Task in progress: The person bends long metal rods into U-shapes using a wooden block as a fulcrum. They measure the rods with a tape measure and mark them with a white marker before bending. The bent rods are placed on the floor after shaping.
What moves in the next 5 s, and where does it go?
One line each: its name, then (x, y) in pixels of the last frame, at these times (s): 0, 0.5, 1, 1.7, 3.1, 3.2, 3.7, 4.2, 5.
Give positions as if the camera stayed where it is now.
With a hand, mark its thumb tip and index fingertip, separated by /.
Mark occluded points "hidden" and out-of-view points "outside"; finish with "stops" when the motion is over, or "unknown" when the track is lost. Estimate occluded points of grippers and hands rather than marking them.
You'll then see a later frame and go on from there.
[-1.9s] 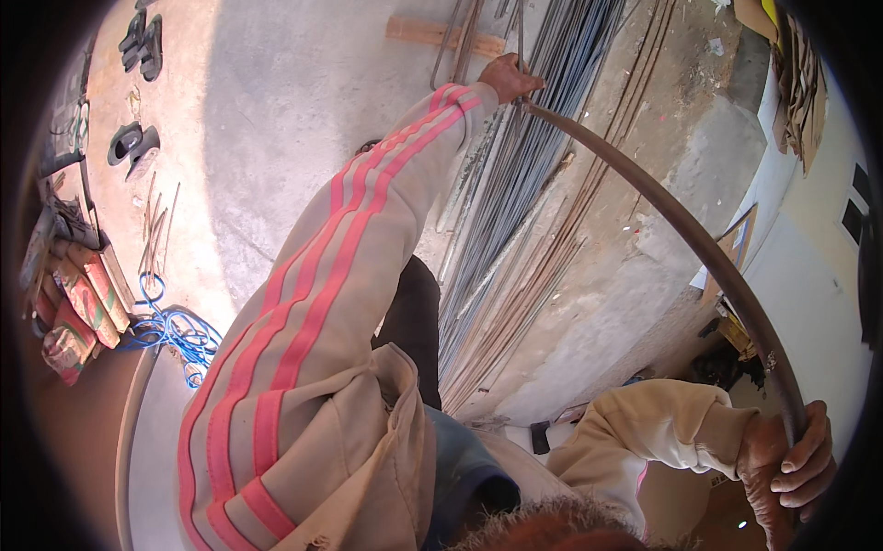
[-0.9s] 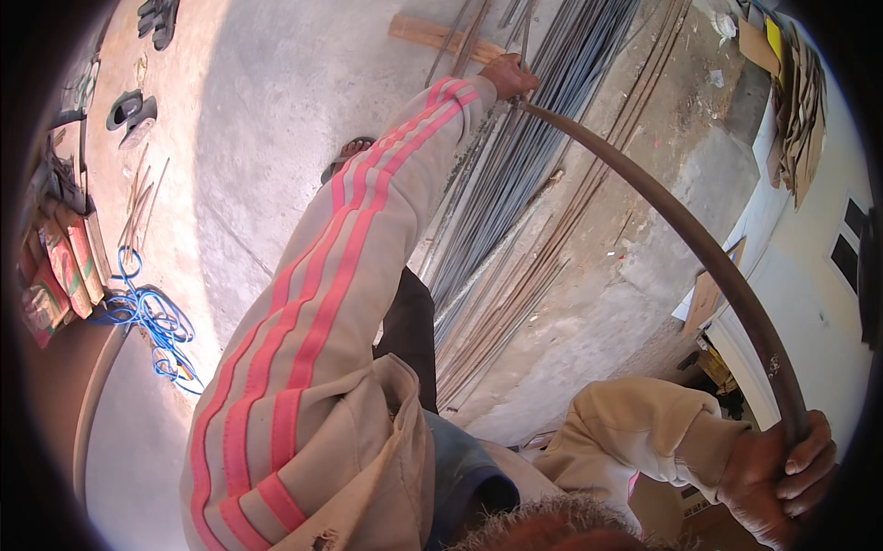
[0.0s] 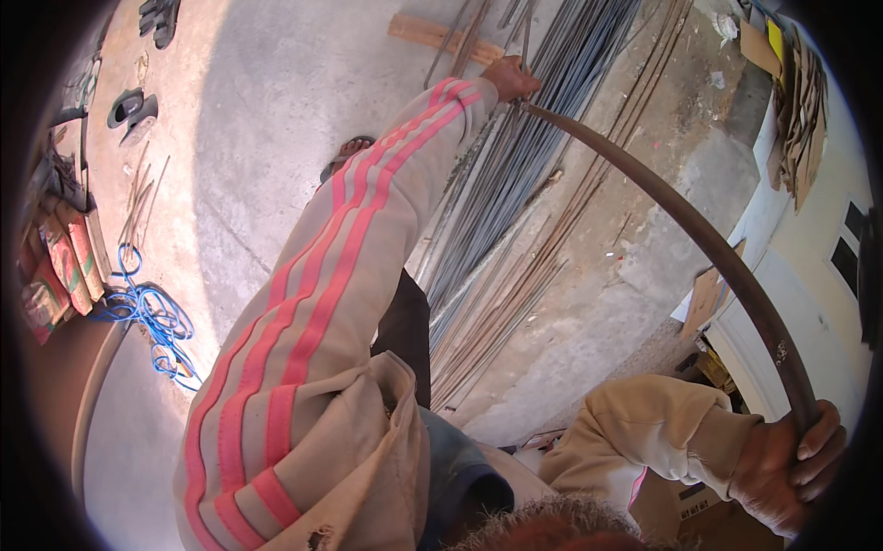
rusty brown bending lever: (680, 232) (680, 235) (637, 257) (588, 305) (576, 280) (579, 281) (573, 284) (543, 279) (497, 237)
long thin metal rod: (527, 28) (525, 28) (530, 27) (531, 26) (534, 42) (535, 42) (532, 45) (525, 48) (531, 57)

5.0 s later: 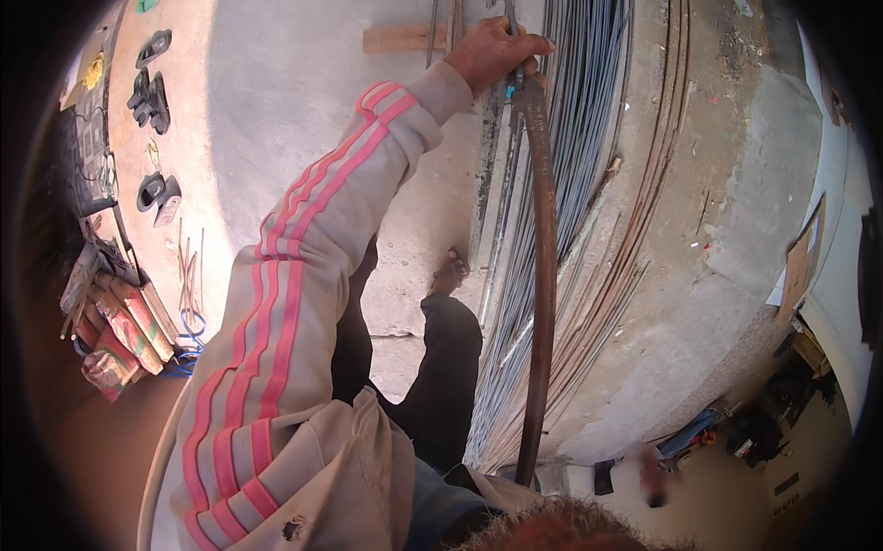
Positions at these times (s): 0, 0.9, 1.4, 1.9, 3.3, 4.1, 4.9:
rusty brown bending lever: (545, 262) (532, 265) (507, 249) (480, 224) (481, 225) (437, 195) (394, 170)
mottled grey bending bar: (488, 158) (491, 188) (492, 176) (489, 172) (491, 182) (476, 177) (462, 170)
long thin metal rod: (509, 11) outside outside outside outside outside outside
left hand: (543, 49)/(539, 55) (553, 40)/(545, 41) (537, 38)/(530, 47) (524, 27)/(517, 35) (523, 28)/(520, 35) (481, 8)/(478, 30) outside/(452, 12)
right hand: (499, 473)/(512, 474) (506, 447)/(513, 452) (492, 418)/(494, 426) (477, 386)/(480, 396) (477, 400)/(480, 412) (454, 344)/(460, 348) (434, 310)/(444, 314)

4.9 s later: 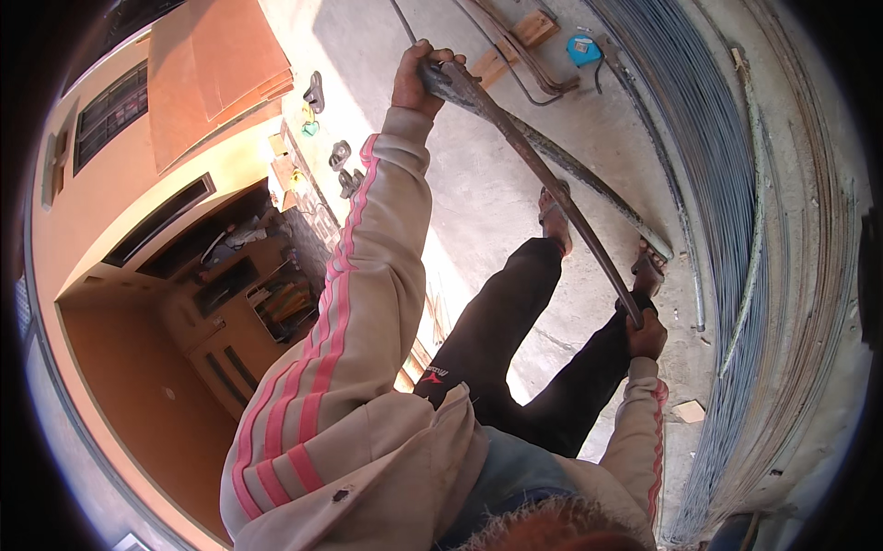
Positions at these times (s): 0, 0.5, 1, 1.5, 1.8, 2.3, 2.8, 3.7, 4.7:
rusty brown bending lever: (549, 182) (552, 193) (550, 191) (555, 172) (589, 155) (599, 135) (595, 136) (551, 182) (550, 190)
mottled grey bending bar: (555, 154) (558, 154) (556, 153) (549, 151) (541, 150) (527, 138) (528, 138) (553, 155) (548, 161)
long thin metal rod: (403, 21) (407, 22) (409, 29) (408, 38) (418, 44) (403, 30) (397, 25) (400, 26) (388, 28)
left hand: (421, 43)/(430, 52) (425, 41)/(439, 53) (427, 42)/(439, 54) (426, 47)/(444, 56) (434, 38)/(460, 47) (441, 44)/(449, 41) (439, 41)/(452, 37) (415, 49)/(425, 58) (421, 64)/(431, 70)
right hand: (629, 317)/(641, 319) (623, 340)/(631, 343) (626, 337)/(633, 344) (635, 310)/(641, 317) (648, 288)/(652, 297) (653, 282)/(659, 289) (649, 284)/(654, 293) (636, 289)/(645, 294) (617, 330)/(624, 334)

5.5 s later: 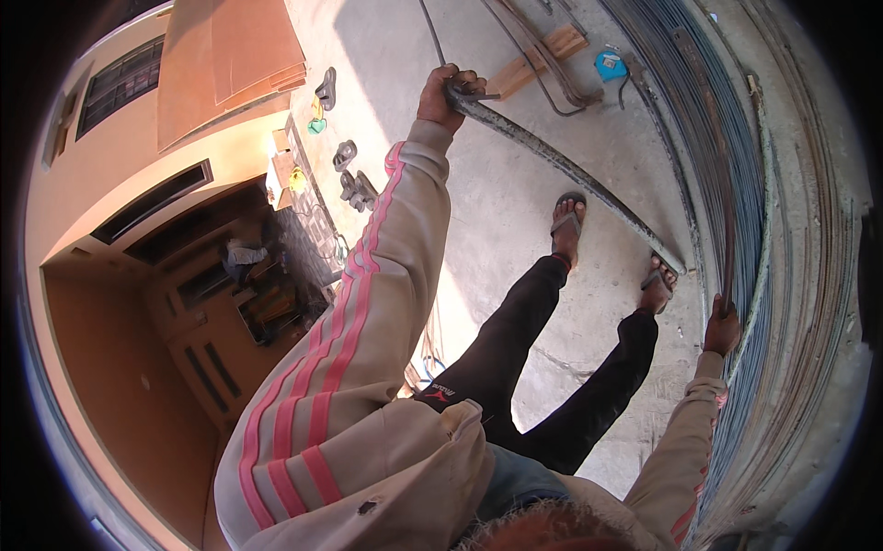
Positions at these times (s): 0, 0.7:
long thin metal rod: (430, 28) outside
left hand: (452, 66)/(455, 77) (460, 58)/(471, 65)
right hand: (718, 295)/(722, 302) (695, 273)/(703, 270)

